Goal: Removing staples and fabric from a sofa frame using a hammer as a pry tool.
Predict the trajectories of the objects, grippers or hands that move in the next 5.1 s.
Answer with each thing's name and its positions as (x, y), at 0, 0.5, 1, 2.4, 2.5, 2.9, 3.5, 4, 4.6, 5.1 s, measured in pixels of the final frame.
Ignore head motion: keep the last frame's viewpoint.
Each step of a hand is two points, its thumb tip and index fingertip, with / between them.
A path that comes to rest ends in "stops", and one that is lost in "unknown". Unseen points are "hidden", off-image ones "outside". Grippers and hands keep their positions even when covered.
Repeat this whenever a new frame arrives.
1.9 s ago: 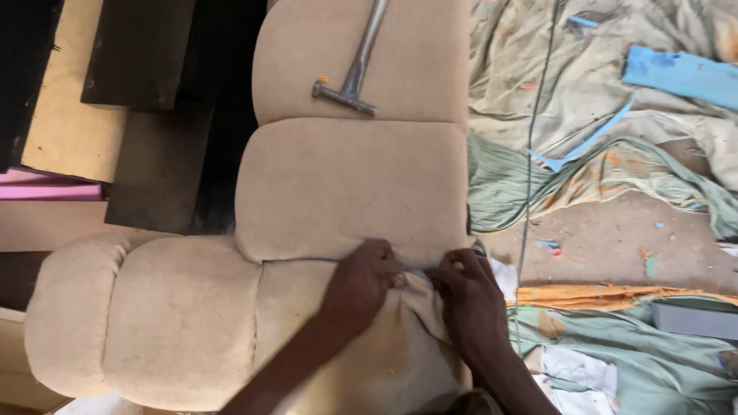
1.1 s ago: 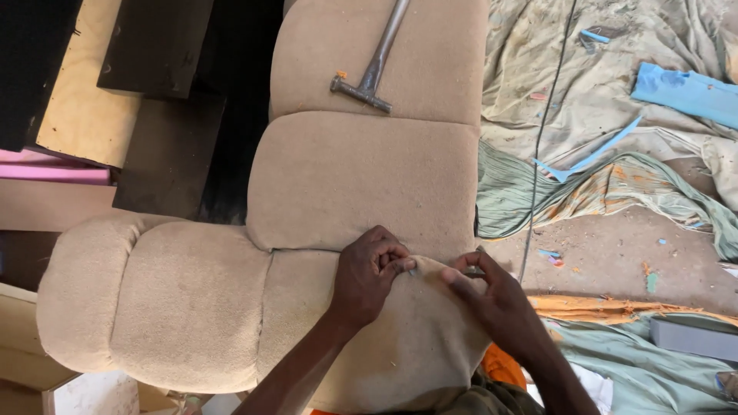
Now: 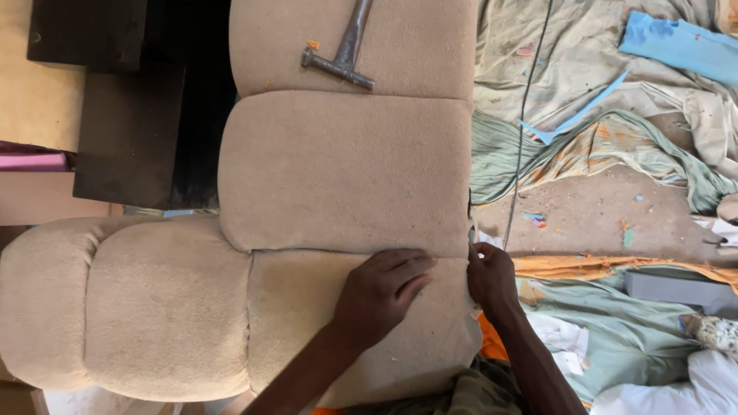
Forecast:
beige upholstery fabric flap: (444, 302) (438, 302) (446, 309) (443, 317) (456, 308) (444, 270) (462, 303) (459, 307) (451, 311) (445, 313)
left hand: (429, 277)/(434, 260) (424, 238)/(401, 182) (487, 253)/(480, 235) (488, 282)/(491, 278) (488, 240)/(488, 256) (400, 255)/(404, 241) (453, 278)/(450, 267) (457, 266)/(454, 260) (432, 289)/(448, 285) (473, 264)/(459, 251)
right hand: (463, 243)/(460, 264) (469, 244)/(457, 251) (473, 232)/(464, 239) (503, 239)/(489, 244) (490, 255)/(491, 240) (482, 237)/(468, 212) (481, 244)/(480, 268) (471, 249)/(477, 279) (475, 247)/(475, 283) (471, 251)/(461, 282)

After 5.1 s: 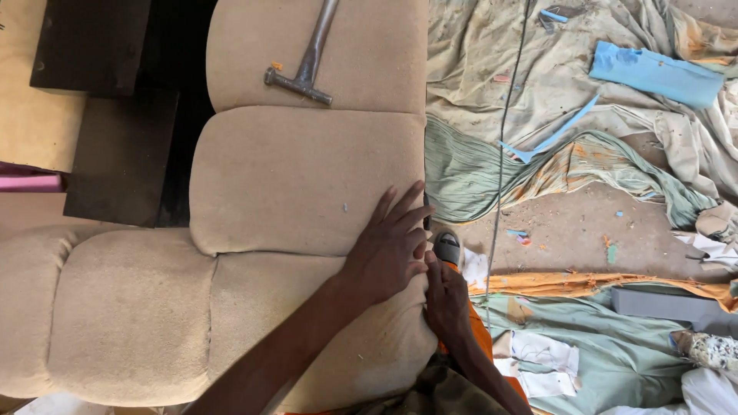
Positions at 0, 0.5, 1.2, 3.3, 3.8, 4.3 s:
metal T-shaped hammer: (314, 48) (314, 48) (314, 48) hidden (516, 279) (484, 250)
beige upholstery fabric flap: (404, 317) (403, 310) (418, 310) (410, 297) (417, 293) (412, 292)
left hand: (428, 268)/(413, 255) (421, 272)/(431, 258) (449, 248)/(450, 252) (425, 250)/(426, 243) (441, 252)/(438, 248) (451, 242)/(448, 240)
right hand: (429, 257)/(422, 289) (434, 265)/(430, 283) (388, 123)/(391, 126) unknown

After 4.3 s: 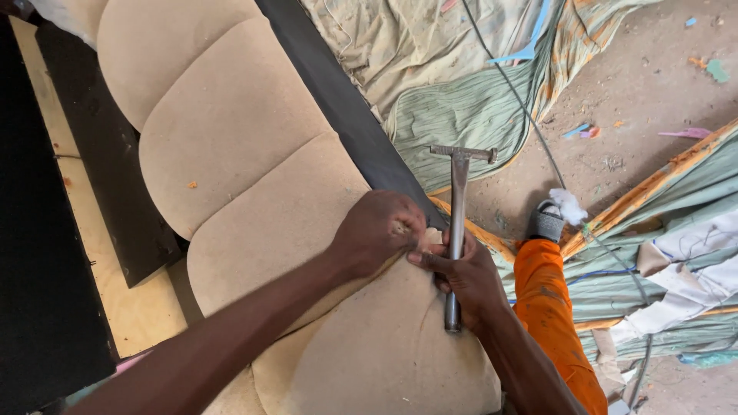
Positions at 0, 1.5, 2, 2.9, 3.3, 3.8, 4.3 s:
metal T-shaped hammer: (458, 219) (498, 283) (550, 269) (550, 262) (469, 231) (260, 203) (284, 204)
beige upholstery fabric flap: (415, 305) (454, 306) (457, 304) (451, 297) (447, 295) (464, 290) (457, 297)
left hand: (419, 234)/(418, 231) (433, 269)/(427, 237) (435, 264)/(424, 236) (430, 267)/(415, 221) (415, 269)/(397, 262) (427, 258)/(420, 263) (430, 261)/(423, 272)
right hand: (410, 257)/(443, 243) (520, 348)/(524, 293) (499, 340)/(500, 297) (557, 332)/(565, 293) (472, 290)/(480, 297) (296, 204)/(276, 191) (430, 249)/(431, 263)

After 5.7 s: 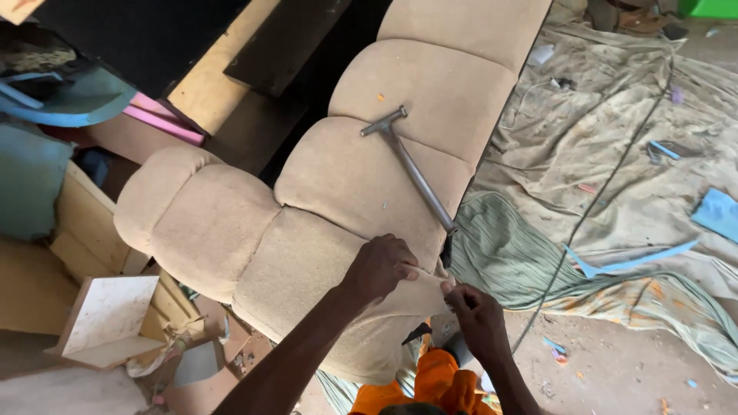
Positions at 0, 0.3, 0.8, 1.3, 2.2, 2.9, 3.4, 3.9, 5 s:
beige upholstery fabric flap: (409, 302) (405, 306) (405, 292) (393, 309) (404, 300) (404, 287) (401, 301) (421, 303) (428, 312)
left hand: (418, 276)/(411, 274) (423, 267)/(418, 268) (426, 257)/(412, 265) (406, 257)/(421, 250) (417, 275)/(424, 261) (410, 259)/(418, 251) (408, 284)/(437, 271) (425, 285)/(444, 277) (442, 291)/(449, 271)
right hand: (447, 285)/(446, 303) (431, 279)/(433, 272) (440, 260)/(441, 290) (441, 265)/(436, 293) (447, 268)/(437, 296) (444, 265)/(441, 289) (441, 258)/(440, 286) (460, 188)/(476, 179) unknown

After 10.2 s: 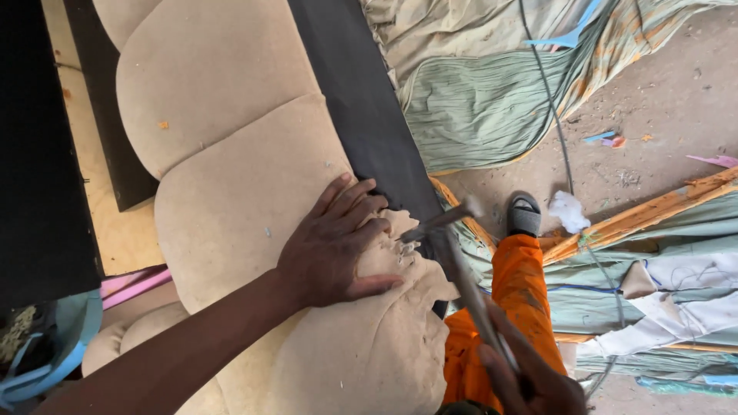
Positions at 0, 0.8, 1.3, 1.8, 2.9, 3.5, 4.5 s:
metal T-shaped hammer: (470, 290) (483, 284) (450, 293) (391, 309) (220, 275) (209, 217) (261, 173)
beige upholstery fabric flap: (398, 305) (398, 304) (376, 324) (343, 387) (403, 331) (421, 300) (450, 298)
left hand: (404, 285)/(383, 231) (405, 287)/(379, 237) (384, 225)/(359, 199) outside (458, 290)/(474, 296) (461, 303)/(456, 293) (516, 337)/(487, 317)
right hand: (474, 354)/(484, 307) (510, 324)/(494, 290) unknown

